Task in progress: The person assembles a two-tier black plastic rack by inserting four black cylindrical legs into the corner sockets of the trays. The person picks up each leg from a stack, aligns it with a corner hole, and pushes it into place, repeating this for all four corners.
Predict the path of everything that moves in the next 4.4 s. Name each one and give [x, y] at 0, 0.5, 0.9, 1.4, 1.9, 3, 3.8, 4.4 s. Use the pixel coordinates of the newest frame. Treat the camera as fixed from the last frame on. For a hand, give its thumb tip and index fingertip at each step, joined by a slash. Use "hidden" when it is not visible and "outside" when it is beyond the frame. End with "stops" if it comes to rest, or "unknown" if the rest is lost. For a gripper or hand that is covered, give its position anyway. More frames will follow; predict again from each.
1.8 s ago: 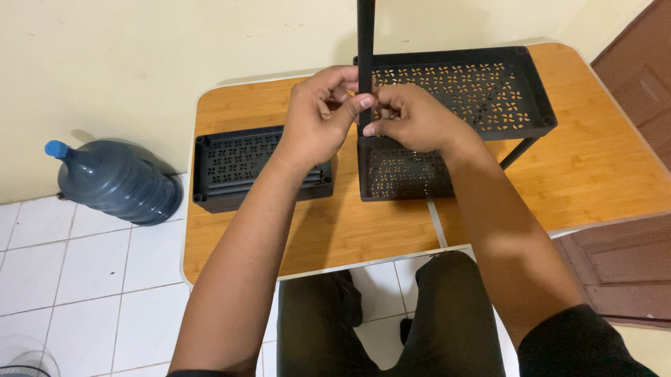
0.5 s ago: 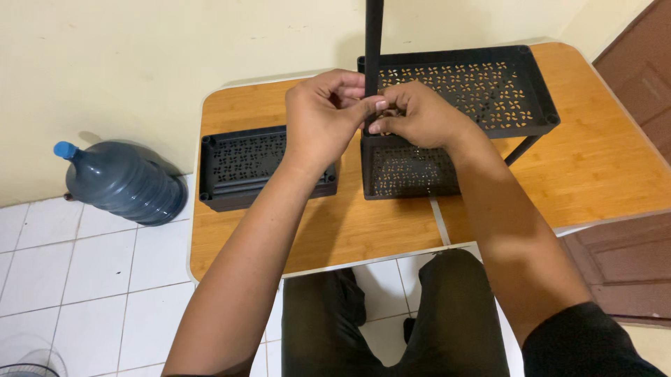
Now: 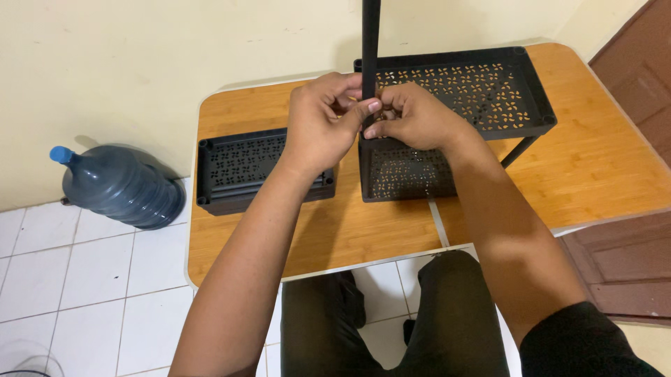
left hand: [375, 104]/[376, 79] [373, 105]/[384, 83] [373, 104]/[383, 91] [370, 101]/[378, 88] [368, 106]/[378, 89] [367, 100]/[379, 92] stops
right hand: [368, 136]/[357, 117] [365, 138]/[350, 107] [365, 139]/[358, 117] [366, 132]/[355, 120] [367, 133]/[359, 121] [364, 131]/[364, 117] [354, 143]/[370, 124] [360, 139]/[376, 127]

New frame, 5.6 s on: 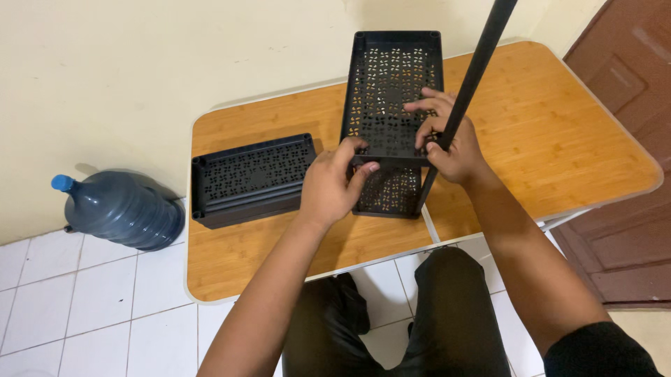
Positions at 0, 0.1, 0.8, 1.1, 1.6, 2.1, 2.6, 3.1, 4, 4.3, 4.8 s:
black cylindrical leg: [477, 67] [484, 65] [500, 55] [498, 54] [490, 53] [486, 49] [481, 76] stops
left hand: [375, 166]/[362, 147] [381, 166]/[367, 148] [393, 171]/[374, 135] [388, 167]/[371, 122] [380, 157]/[360, 109] [377, 162]/[345, 118] [352, 189]/[308, 148] [311, 214]/[263, 175] [228, 217]/[213, 200] [215, 205]/[220, 197] [215, 201]/[214, 198]
right hand: [429, 148]/[425, 146] [436, 145]/[422, 139] [457, 117]/[439, 116] [456, 118]/[449, 128] [450, 112]/[438, 116] [454, 123]/[462, 103] [453, 162]/[464, 137] [393, 195]/[401, 167] [278, 197]/[279, 181] [288, 191]/[280, 180] [286, 194]/[281, 187]

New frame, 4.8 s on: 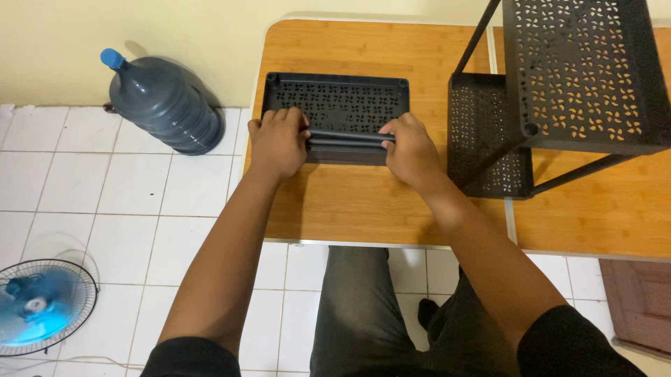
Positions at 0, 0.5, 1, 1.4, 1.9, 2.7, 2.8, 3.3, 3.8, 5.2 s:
black two-tier perforated rack: [556, 99] [556, 99] [556, 99] [569, 86] [546, 80] [547, 79] [546, 79] [543, 76] [542, 77] [537, 80]
black cylindrical leg: [344, 134] [347, 120] [405, 59] [540, 5] outside [636, 7] [629, 4] outside outside outside
left hand: [305, 131]/[303, 127] [306, 111]/[272, 81] [415, 80]/[402, 57] [530, 50]/outside [568, 53]/outside [612, 65]/[656, 2] [600, 65]/[635, 11] [596, 89]/[643, 38] [638, 73]/[629, 52] [638, 58]/[594, 63]
right hand: [385, 143]/[382, 134] [402, 139]/[397, 129] [441, 151]/[432, 125] [527, 147]/[552, 102] [550, 111]/[536, 93] [548, 120]/[533, 108] [546, 119]/[532, 111] [541, 120]/[532, 106] [541, 120]/[539, 99] [527, 129]/[520, 105]

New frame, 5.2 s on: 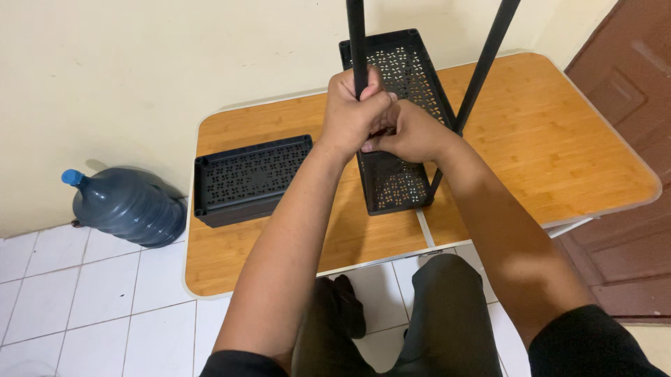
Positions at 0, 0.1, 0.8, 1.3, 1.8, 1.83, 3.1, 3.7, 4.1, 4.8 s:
black cylindrical leg: [359, 59] [358, 59] [359, 63] [357, 62] [357, 61] [359, 61] [361, 64] [364, 63] [366, 63] [370, 67]
left hand: [392, 93]/[365, 102] [392, 85]/[369, 99] [394, 88]/[364, 103] [369, 65]/[365, 101] [375, 76]/[377, 68] [374, 76]/[377, 71] [391, 69]/[363, 97] [389, 67]/[384, 65] [392, 87]/[378, 79] [396, 91]/[368, 93]
right hand: [368, 149]/[358, 134] [368, 148]/[360, 136] [364, 145]/[370, 135] [364, 146]/[373, 134] [369, 143]/[368, 132] [370, 144]/[369, 133] [370, 140]/[373, 133] [370, 139]/[373, 132] [383, 138]/[380, 131] [379, 139]/[379, 134]

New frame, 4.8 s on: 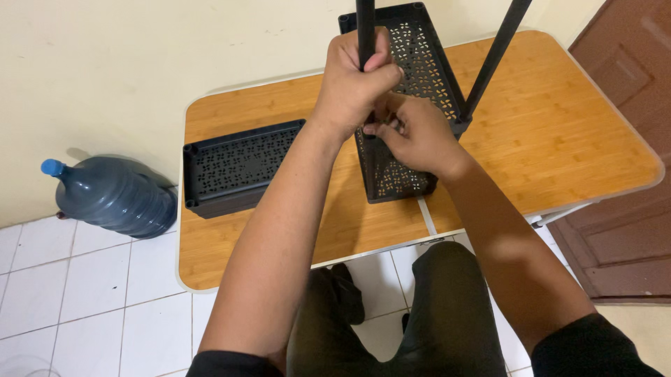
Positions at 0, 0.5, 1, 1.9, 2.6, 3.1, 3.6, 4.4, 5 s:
left hand: [395, 73]/[365, 76] [399, 70]/[363, 76] [400, 70]/[365, 72] [382, 56]/[385, 30] [404, 53]/[374, 75] [401, 60]/[366, 77] [401, 63]/[366, 69] [390, 23]/[380, 75] [391, 37]/[369, 79]
right hand: [376, 126]/[376, 121] [376, 129]/[369, 121] [365, 137]/[367, 125] [383, 120]/[376, 126] [377, 127]/[373, 126] [374, 125]/[367, 125] [371, 132]/[364, 121] [375, 126]/[373, 119] [367, 130]/[376, 126]

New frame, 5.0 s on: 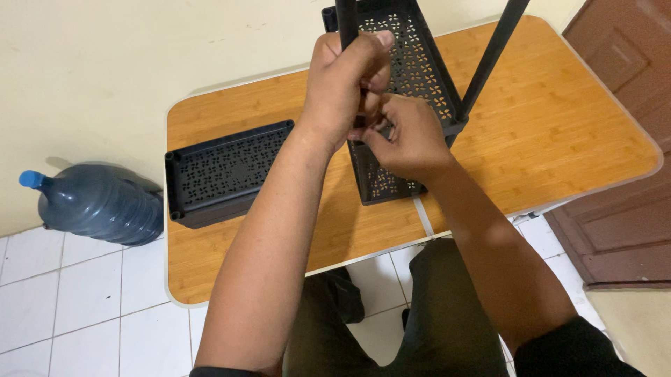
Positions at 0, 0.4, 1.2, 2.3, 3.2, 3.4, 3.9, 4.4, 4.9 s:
black two-tier perforated rack: [394, 91] [396, 92] [396, 92] [402, 112] [411, 113] [400, 109] [386, 118] [382, 117] [385, 110]
black cylindrical leg: [497, 43] [497, 43] [497, 43] [533, 30] [472, 7] [433, 3] [355, 10] [328, 12] [326, 12]
black cylindrical leg: [349, 42] [349, 41] [349, 44] [546, 53] [542, 26] [518, 18] [445, 11] [418, 8] [412, 5]
left hand: [381, 36]/[358, 83] [385, 41]/[354, 80] [373, 28]/[365, 72] [325, 125]/[326, 96] [362, 174]/[377, 138] [382, 190]/[397, 151] [395, 185]/[391, 158] [393, 180]/[389, 148] [413, 166]/[404, 136]
right hand: [359, 135]/[368, 131] [354, 137]/[365, 125] [354, 141]/[366, 130] [476, 129]/[477, 127] [482, 96]/[524, 70] [418, 118]/[466, 88] [428, 128]/[431, 75] [427, 115]/[424, 76] [403, 110]/[410, 83]

